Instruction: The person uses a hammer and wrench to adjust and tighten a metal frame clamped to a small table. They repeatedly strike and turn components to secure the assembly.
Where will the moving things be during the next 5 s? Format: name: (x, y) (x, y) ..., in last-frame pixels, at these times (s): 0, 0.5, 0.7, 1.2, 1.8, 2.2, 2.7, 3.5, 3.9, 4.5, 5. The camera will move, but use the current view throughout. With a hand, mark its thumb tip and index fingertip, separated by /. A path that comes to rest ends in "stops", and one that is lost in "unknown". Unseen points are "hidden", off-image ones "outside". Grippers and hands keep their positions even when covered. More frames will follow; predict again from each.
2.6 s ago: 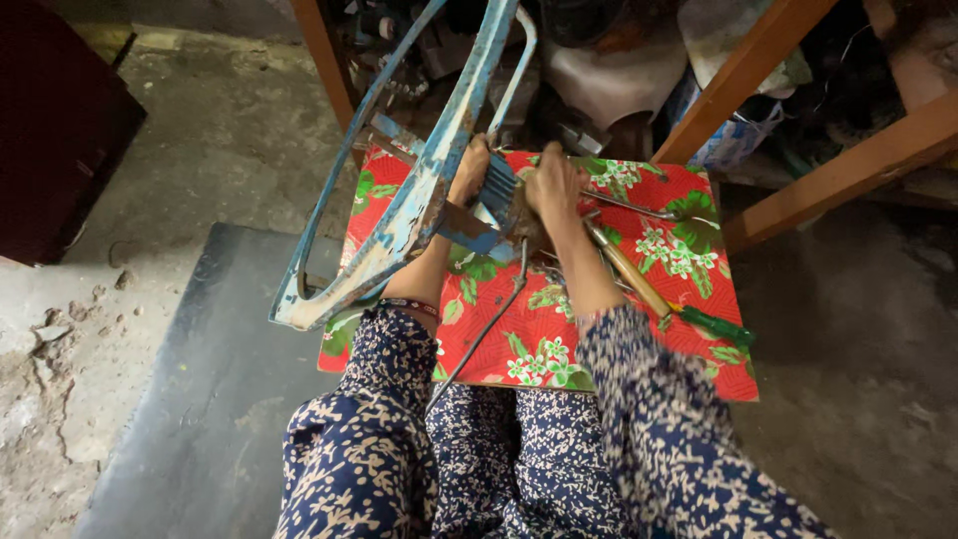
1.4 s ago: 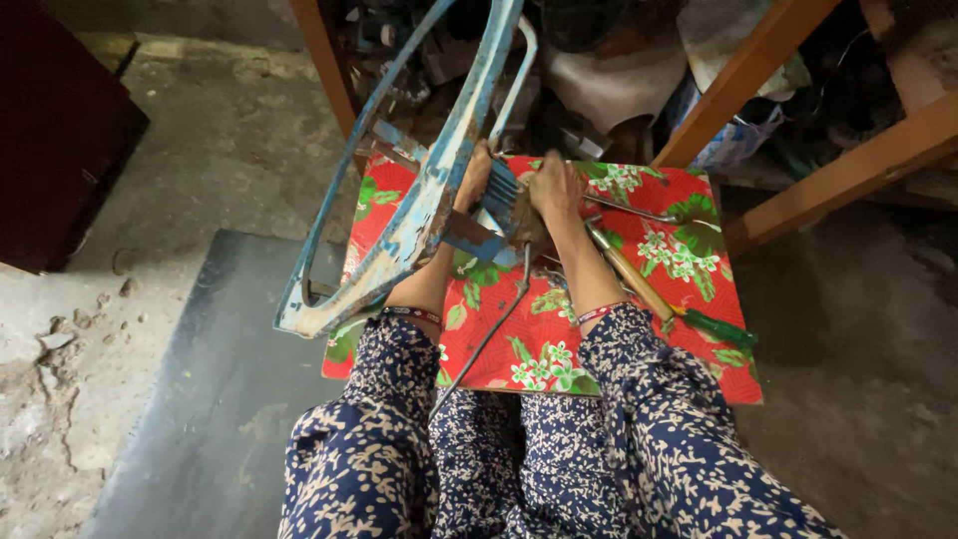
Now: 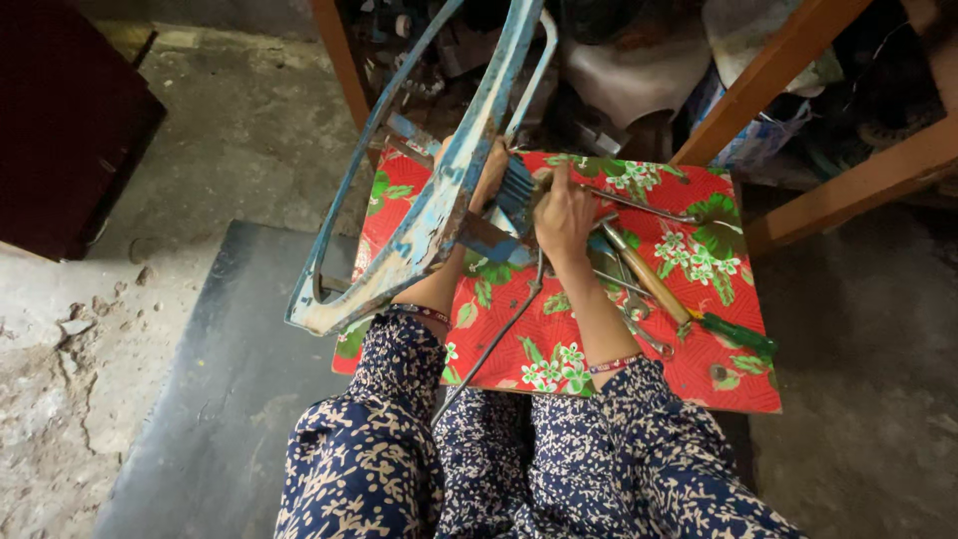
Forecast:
blue metal frame with finned motor: (448, 189) (441, 191) (434, 185) (443, 192) (439, 188) (434, 190) (430, 180) stops
right hand: (553, 189)/(560, 163) (547, 204)/(552, 180) (545, 207)/(550, 173) (534, 223)/(546, 189) (531, 205)/(541, 176) (531, 231)/(546, 195) (536, 229)/(551, 198) (531, 182)/(528, 179) (525, 218)/(541, 187) (529, 193)/(535, 181) (532, 218)/(549, 196)

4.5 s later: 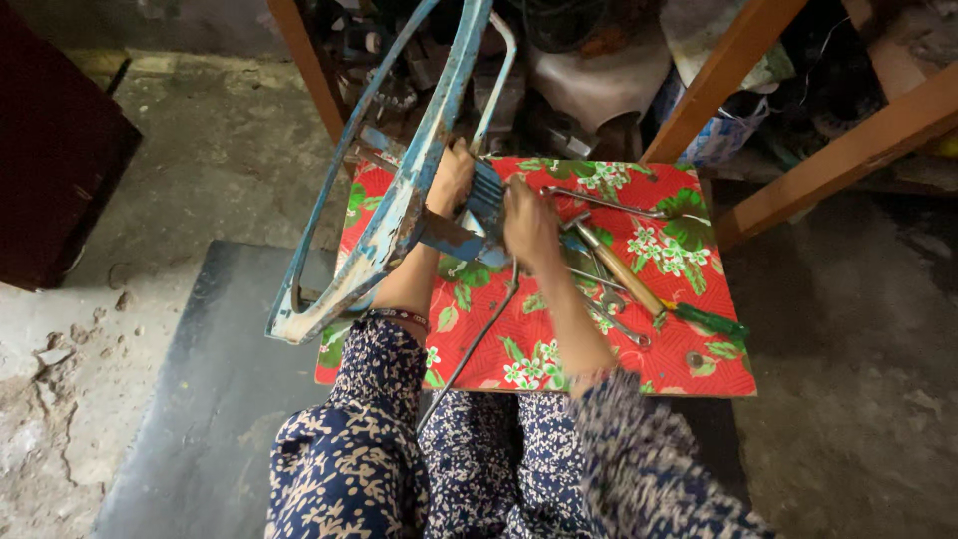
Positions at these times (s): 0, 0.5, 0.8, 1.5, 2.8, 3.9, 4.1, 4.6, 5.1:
blue metal frame with finned motor: (413, 189) (408, 190) (413, 188) (417, 185) (421, 187) (411, 177) (412, 181) (403, 174) (400, 169)
wooden-handled hammer: (618, 266) (618, 266) (618, 266) (618, 266) (618, 266) (618, 266) (617, 277) (601, 266) (549, 296)
right hand: (508, 195)/(514, 183) (512, 219)/(528, 197) (521, 186)/(516, 191) (540, 249)/(547, 235) (529, 196)/(542, 173) (557, 228)/(578, 207) (587, 253)/(608, 241) (595, 245)/(608, 248) (567, 261)/(540, 277)

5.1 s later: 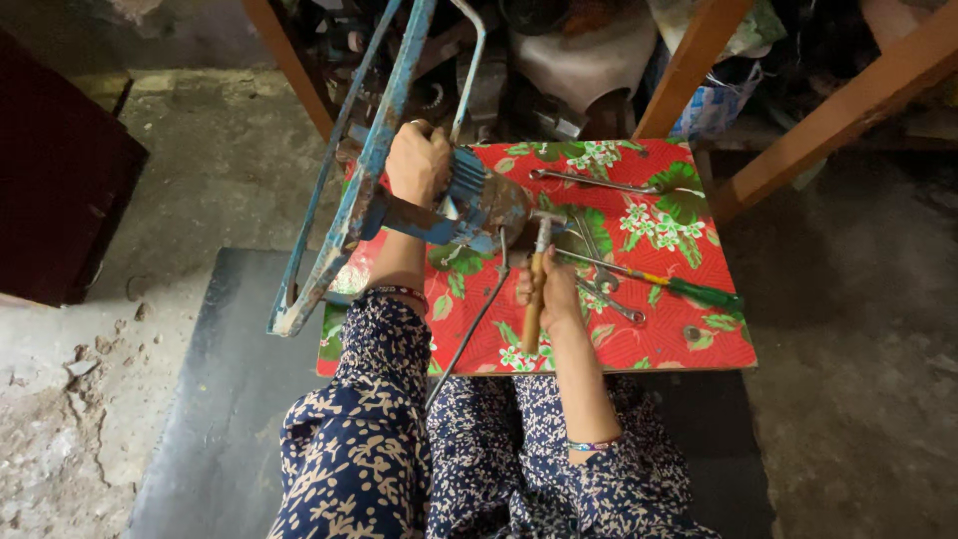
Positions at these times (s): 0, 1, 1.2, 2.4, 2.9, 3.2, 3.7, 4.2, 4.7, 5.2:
blue metal frame with finned motor: (380, 166) (392, 179) (398, 172) (391, 177) (392, 175) (396, 181) (392, 176) (394, 178) (382, 178) (380, 179)
wooden-handled hammer: (537, 281) (492, 257) (466, 275) (585, 269) (560, 277) stops
long silver ring wrench: (594, 181) (594, 181) (594, 181) (594, 181) (593, 185) (579, 206) (541, 199) (543, 205) (538, 205) (535, 209)
right hand: (556, 245)/(530, 263) (511, 241)/(514, 244) (494, 252)/(497, 258) (573, 246)/(585, 243) (574, 192)/(570, 177) (555, 187)/(552, 185) (510, 204)/(502, 202) (505, 206)/(513, 210) (473, 222)/(504, 216) (469, 229)/(507, 219)

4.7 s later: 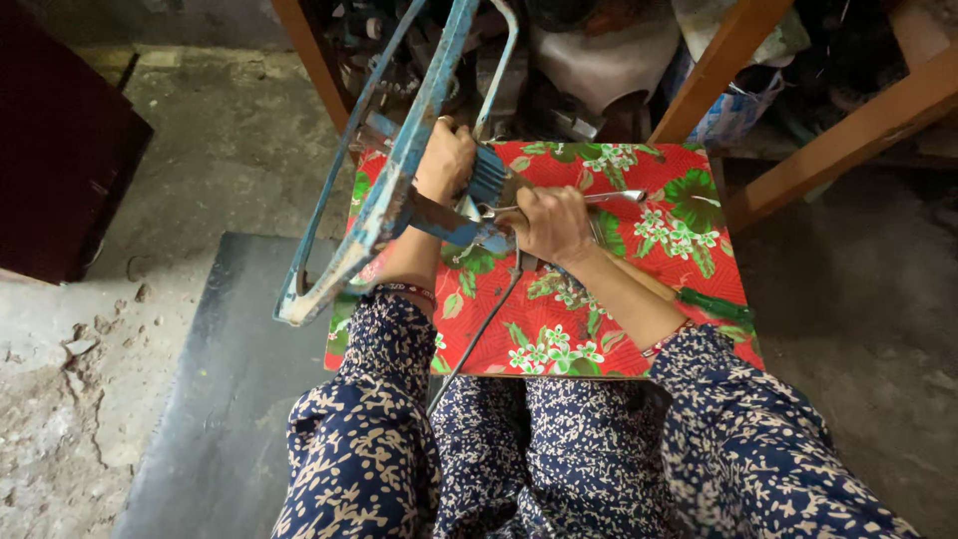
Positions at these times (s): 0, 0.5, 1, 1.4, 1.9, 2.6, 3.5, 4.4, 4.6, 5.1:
wooden-handled hammer: (636, 275) (636, 275) (636, 275) (636, 275) (636, 275) (622, 273) (559, 225) (608, 217) (629, 234) (625, 249)
long silver ring wrench: (564, 202) (560, 206) (558, 213) (560, 212) (558, 213) (556, 210) (556, 210) (556, 210) (556, 210) (551, 270)
right hand: (496, 216)/(527, 212) (492, 223)/(529, 215) (487, 224)/(527, 216) (490, 219)/(523, 214) (511, 232)/(527, 188) (612, 277)/(625, 251) (583, 232)/(568, 214) (626, 240)/(624, 203) (628, 254)/(644, 226) (557, 292)/(553, 264)

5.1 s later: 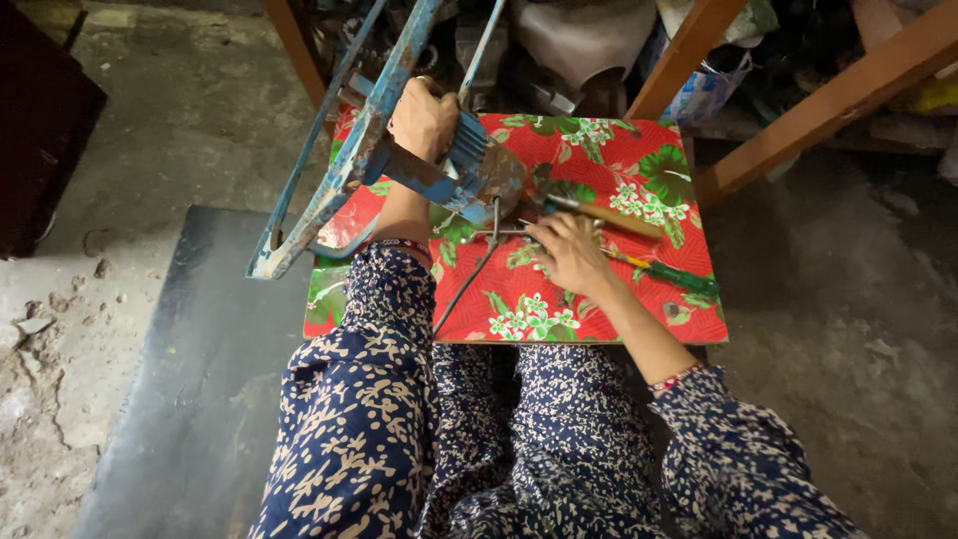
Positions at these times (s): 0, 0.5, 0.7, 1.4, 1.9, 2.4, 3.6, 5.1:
long silver ring wrench: (531, 234) (526, 259) (526, 264) (569, 227) (557, 224) (553, 225) (554, 224) (563, 226)
left hand: (448, 94)/(426, 84) (447, 95)/(426, 83) (447, 95)/(427, 84) (445, 92)/(427, 82) (449, 87)/(429, 79) (446, 84)/(432, 83) (421, 84)/(362, 56) (461, 93)/(448, 103)
right hand: (537, 256)/(533, 228) (527, 258)/(529, 243) (517, 271)/(520, 257) (553, 220)/(564, 220) (542, 221)/(551, 215) (522, 218)/(545, 211) (532, 220)/(548, 214) (542, 217)/(554, 220)

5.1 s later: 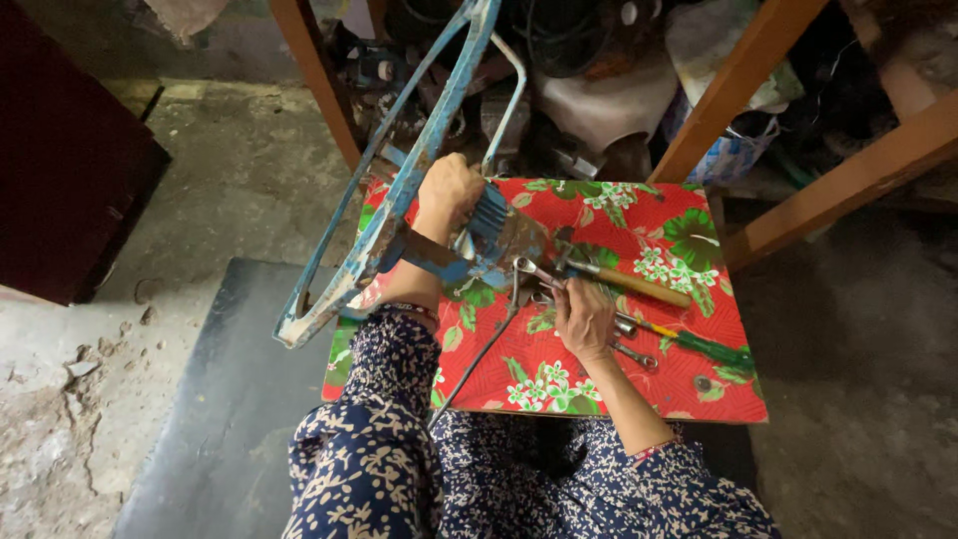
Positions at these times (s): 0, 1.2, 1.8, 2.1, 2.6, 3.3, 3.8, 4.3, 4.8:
long silver ring wrench: (575, 296) (541, 294) (525, 303) (516, 302) (530, 303) (558, 263) (553, 210) (534, 296) (527, 298)
left hand: (474, 168)/(462, 176) (465, 184)/(458, 187) (460, 180)/(456, 178) (458, 179)/(453, 182) (465, 172)/(459, 175) (469, 177)/(460, 185) (478, 163)/(467, 166) (480, 170)/(471, 173) (477, 161)/(462, 163)
right hand: (554, 287)/(566, 289) (521, 283)/(521, 275) (501, 281)/(506, 293) (496, 281)/(500, 294) (500, 275)/(512, 297) (520, 262)/(536, 267) (517, 233)/(523, 227) (514, 278)/(520, 293) (507, 279)/(512, 296)

